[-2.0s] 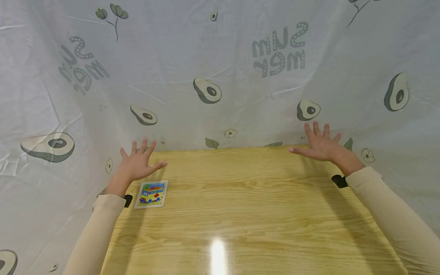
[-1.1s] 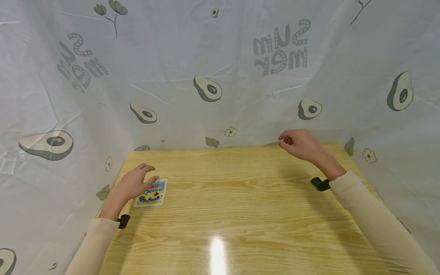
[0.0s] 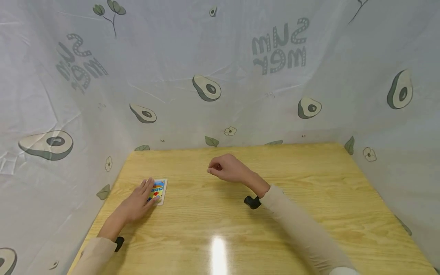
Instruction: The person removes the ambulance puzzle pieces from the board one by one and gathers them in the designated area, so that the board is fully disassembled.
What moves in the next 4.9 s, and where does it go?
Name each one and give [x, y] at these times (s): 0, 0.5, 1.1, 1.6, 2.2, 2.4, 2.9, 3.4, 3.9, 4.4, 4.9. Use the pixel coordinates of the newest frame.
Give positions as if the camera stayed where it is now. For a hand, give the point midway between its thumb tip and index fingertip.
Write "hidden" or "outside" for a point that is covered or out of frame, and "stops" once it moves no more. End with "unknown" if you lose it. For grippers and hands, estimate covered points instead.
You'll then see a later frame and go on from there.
right hand: [212, 173] [184, 181] [170, 184] [167, 183] [167, 185] [167, 185] [167, 186] [168, 186] [169, 184] stops

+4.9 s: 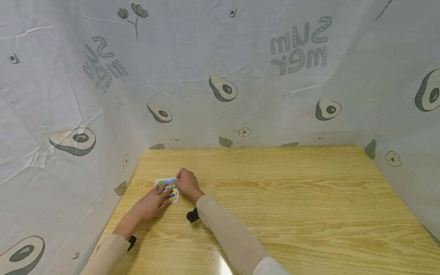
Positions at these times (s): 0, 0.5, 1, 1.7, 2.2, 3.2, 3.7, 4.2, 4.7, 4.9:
blue puzzle piece with orange stripe: [175, 182] [174, 181] [180, 174] [202, 155] [236, 149] [297, 159] [312, 170] [314, 174] [320, 176] [320, 176]
right hand: [182, 180] [180, 180] [185, 171] [209, 152] [243, 146] [304, 155] [318, 166] [321, 170] [326, 171] [327, 172]

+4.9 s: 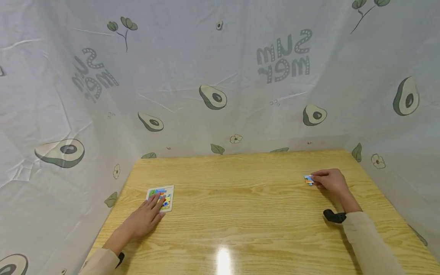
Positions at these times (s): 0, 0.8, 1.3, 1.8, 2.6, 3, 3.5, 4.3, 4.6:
blue puzzle piece with pink-red patch: [161, 192] [161, 192] [161, 192] [161, 192] [161, 192] [161, 192] [170, 192] stops
green puzzle piece: [153, 192] [153, 192] [153, 192] [153, 192] [153, 192] [153, 192] [162, 193] stops
square ambulance puzzle board: [159, 199] [159, 199] [159, 199] [159, 199] [159, 199] [163, 200] [168, 201] stops
right hand: [316, 175] [318, 180] [319, 181] [317, 173] [249, 161] [222, 167] [193, 184] [179, 196] [177, 196]

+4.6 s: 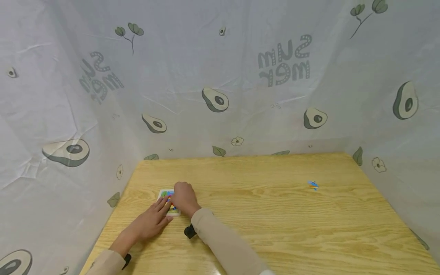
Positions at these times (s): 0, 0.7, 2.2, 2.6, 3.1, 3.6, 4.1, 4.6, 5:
blue puzzle piece with pink-red patch: [170, 194] [171, 194] [170, 192] [176, 184] [196, 176] [220, 170] [248, 170] [274, 175] [288, 180]
right hand: [179, 197] [180, 197] [179, 192] [185, 183] [203, 174] [228, 168] [257, 168] [283, 173] [297, 178]

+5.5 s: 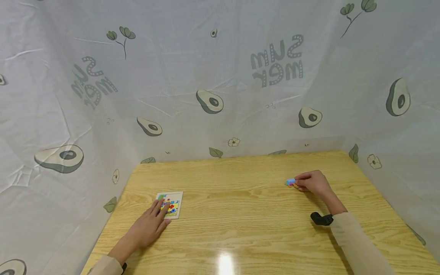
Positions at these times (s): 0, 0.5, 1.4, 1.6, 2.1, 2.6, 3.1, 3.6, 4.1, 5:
right hand: [299, 180] [300, 181] [302, 183] [302, 182] [284, 165] [237, 166] [195, 179] [174, 193] [167, 201] [168, 199]

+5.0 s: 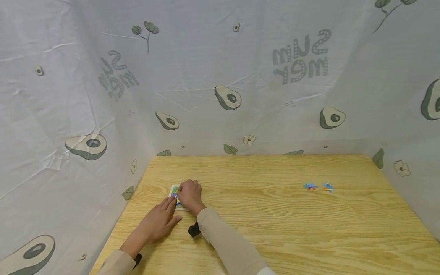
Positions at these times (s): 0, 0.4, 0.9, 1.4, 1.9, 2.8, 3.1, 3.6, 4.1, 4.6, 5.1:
green puzzle piece: [175, 190] [175, 190] [176, 186] [184, 179] [198, 175] [245, 169] [260, 173] [282, 178] [290, 181] stops
right hand: [182, 192] [182, 191] [184, 185] [190, 178] [203, 172] [252, 167] [265, 170] [288, 175] [297, 178] [299, 181] [299, 183]

